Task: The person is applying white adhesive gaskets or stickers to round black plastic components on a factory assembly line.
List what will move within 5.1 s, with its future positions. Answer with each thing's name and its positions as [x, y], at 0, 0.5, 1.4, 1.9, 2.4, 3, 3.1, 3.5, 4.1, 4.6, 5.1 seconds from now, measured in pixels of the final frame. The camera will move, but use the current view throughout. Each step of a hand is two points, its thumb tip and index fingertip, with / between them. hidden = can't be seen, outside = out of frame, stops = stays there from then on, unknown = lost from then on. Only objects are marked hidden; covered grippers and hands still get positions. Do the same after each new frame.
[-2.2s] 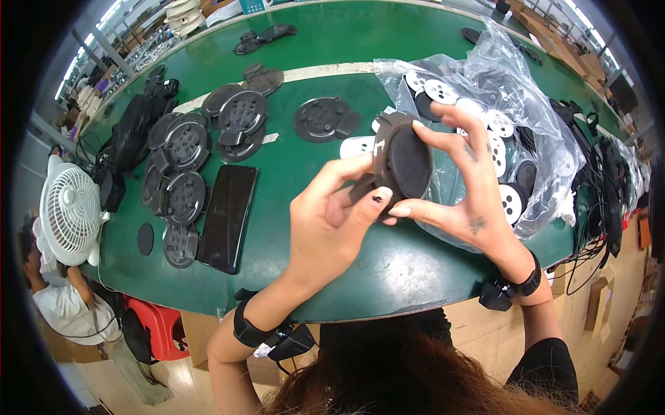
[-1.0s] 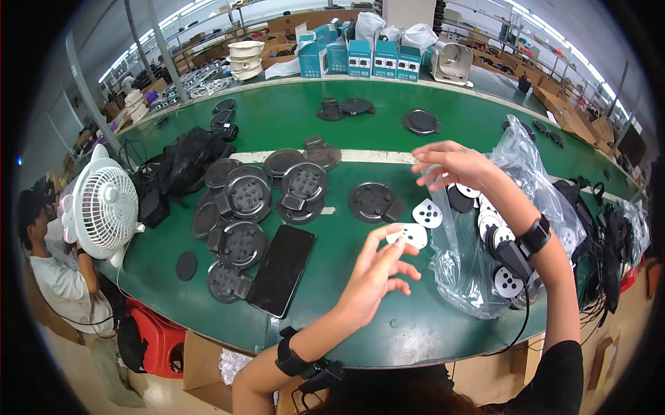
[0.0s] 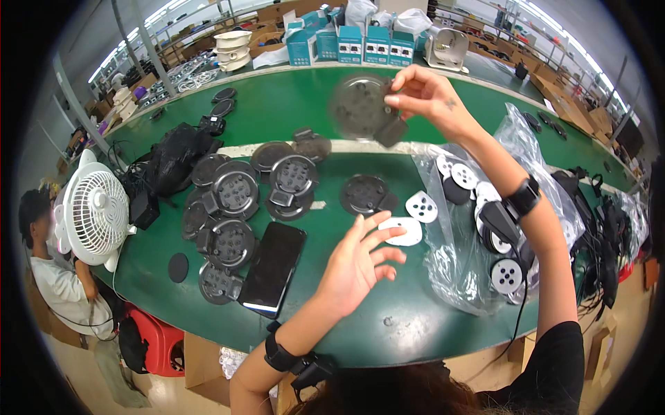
round black plastic plate with tab: [364, 107] [425, 241] [434, 255] [443, 292] [428, 282] [420, 279] [419, 278] [423, 273] [454, 283] [460, 305] [449, 288]
round black adhesive pad: hidden hidden [505, 214] [443, 257] [431, 250] [431, 247] [430, 246] [430, 251] [435, 238] [439, 250] [460, 247]
white backing paper with holes: hidden hidden [507, 216] [445, 258] [431, 250] [431, 247] [430, 246] [462, 202] [404, 235] stops
left hand: [359, 217]/[389, 217] [382, 234]/[391, 215] [396, 249]/[401, 239] [428, 286]/[435, 276] [417, 278]/[425, 278] [422, 284]/[423, 279] [420, 283]/[421, 278] [412, 276]/[415, 278] [418, 266]/[437, 262] [428, 281]/[443, 286] [416, 267]/[426, 275]
right hand: [395, 104]/[390, 85] [476, 203]/[470, 183] [510, 205]/[524, 201] [457, 247]/[464, 233] [441, 282]/[444, 271] [440, 279]/[443, 275] [441, 278]/[446, 274] [490, 199]/[487, 193] [464, 278]/[460, 214] [459, 304]/[439, 206] [470, 283]/[452, 215]

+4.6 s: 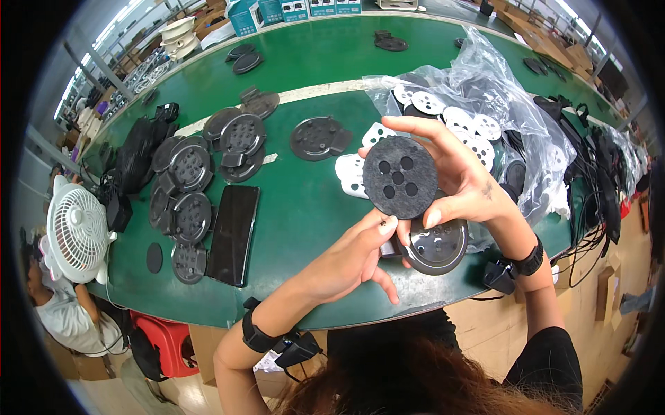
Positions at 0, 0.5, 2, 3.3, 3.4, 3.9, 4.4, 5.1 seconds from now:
round black plastic plate with tab: [432, 239] [415, 219] [386, 170] [390, 162] [386, 165] [380, 189] [294, 38] [294, 38]
round black adhesive pad: [399, 177] [424, 169] [417, 152] [401, 162] [393, 167] [383, 191] [294, 37] [294, 37]
left hand: [391, 216]/[414, 221] [370, 199]/[389, 210] [375, 214]/[360, 173] [373, 208]/[363, 170] [357, 199]/[350, 163] [368, 191]/[363, 172] [332, 176]/[355, 173] [358, 196]/[366, 192]
right hand: [429, 238]/[386, 124] [440, 209]/[402, 130] [430, 156]/[427, 131] [394, 212]/[409, 126] [401, 199]/[423, 116] [406, 171]/[423, 190] [360, 58]/[359, 84] [314, 117]/[322, 107]

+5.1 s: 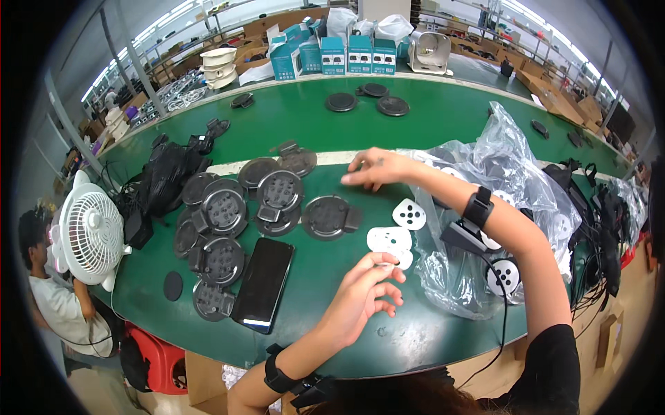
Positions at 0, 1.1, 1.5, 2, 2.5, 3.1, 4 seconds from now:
round black plastic plate with tab: [393, 106] [402, 119] [440, 162] [565, 177] hidden hidden hidden
left hand: [389, 268]/[395, 264] [194, 368]/[205, 331] outside/[217, 383] [204, 414]/[204, 376] [202, 405]/[199, 365] [209, 401]/[204, 360] [208, 377]/[203, 335]
right hand: [349, 183]/[355, 172] [426, 106]/[417, 108] [477, 130]/[450, 119] unknown

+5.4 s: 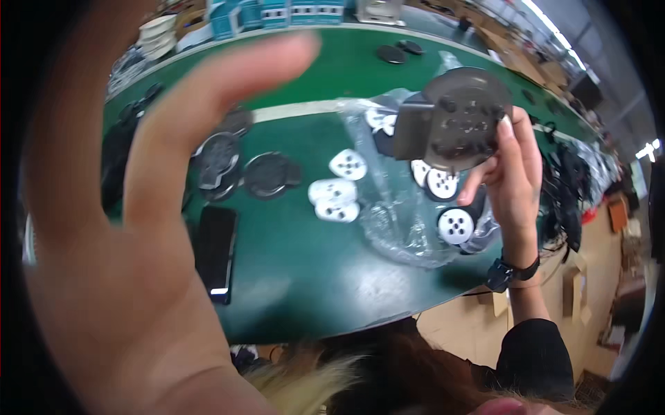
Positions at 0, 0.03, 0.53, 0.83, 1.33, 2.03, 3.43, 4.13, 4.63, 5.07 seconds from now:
round black plastic plate with tab: [463, 118] [460, 117] [417, 206] [442, 288] [333, 207] [350, 233] [368, 282] [364, 270] [365, 270] [371, 280]
round black adhesive pad: hidden hidden hidden hidden [442, 179] [435, 180] [375, 203] [364, 207] [375, 209] [378, 199]
white backing paper with holes: hidden hidden hidden hidden [442, 179] [435, 180] [374, 202] [362, 204] [378, 198] [397, 159]
right hand: [495, 124]/[474, 113] [494, 124]/[473, 114] [468, 216]/[455, 190] [470, 285]/[484, 275] [444, 196]/[449, 176] [434, 189]/[439, 157] [398, 211]/[393, 194] [383, 239]/[384, 227] [402, 215]/[406, 208] [423, 162]/[417, 153]

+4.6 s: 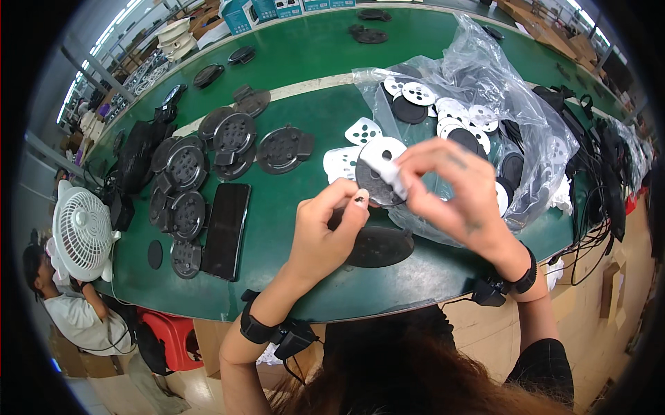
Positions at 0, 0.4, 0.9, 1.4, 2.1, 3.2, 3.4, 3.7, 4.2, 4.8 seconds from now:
round black plastic plate with tab: [374, 246] [378, 256] [361, 279] [365, 281] [369, 229] [358, 182] [360, 178] [376, 171] [387, 174] [377, 149]
round black adhesive pad: [381, 173] [384, 161] [390, 166] [397, 169] [429, 137] [439, 129] [423, 140] [409, 155] [407, 161] [384, 150]
white backing paper with holes: [386, 161] [408, 118] [374, 185] stops
left hand: [365, 198]/[363, 206] [353, 187]/[358, 200] [367, 192]/[380, 210] [373, 196]/[370, 223] [319, 169]/[331, 177] [296, 175]/[323, 146] [300, 176]/[321, 147] [343, 191]/[340, 148] [362, 207]/[357, 164] [331, 183]/[335, 150]
right hand: [413, 180]/[416, 169] [437, 119]/[431, 110] [402, 194]/[398, 136] [398, 206]/[385, 127] [467, 138]/[429, 102] [450, 123]/[421, 101] [435, 136]/[412, 109] [416, 158]/[410, 135] [415, 161]/[416, 149] [386, 200]/[405, 111]

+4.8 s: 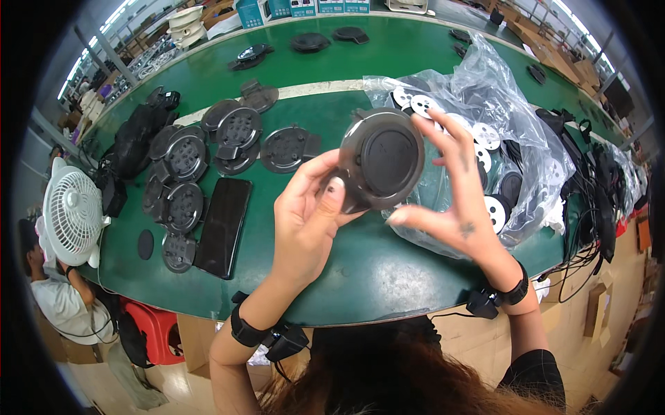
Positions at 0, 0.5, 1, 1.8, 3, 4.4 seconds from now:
round black plastic plate with tab: [382, 158] [384, 187] [340, 58] stops
round black plastic plate with tab: [310, 43] [310, 43] [310, 43] [340, 32] [280, 139] [399, 175]
round black plastic plate with tab: hidden hidden hidden hidden [323, 156] [298, 150]
round black adhesive pad: [390, 159] [384, 188] [340, 57] stops
left hand: [343, 187]/[347, 154] [364, 188]/[362, 160] [305, 156]/[321, 151] [347, 182]/[361, 187] [280, 143]/[341, 134] [308, 157]/[331, 149]
right hand: [395, 209]/[420, 124] [407, 181]/[415, 189] [361, 77]/[362, 91] [370, 54]/[357, 48] [366, 174]/[354, 161] [424, 176]/[419, 172]

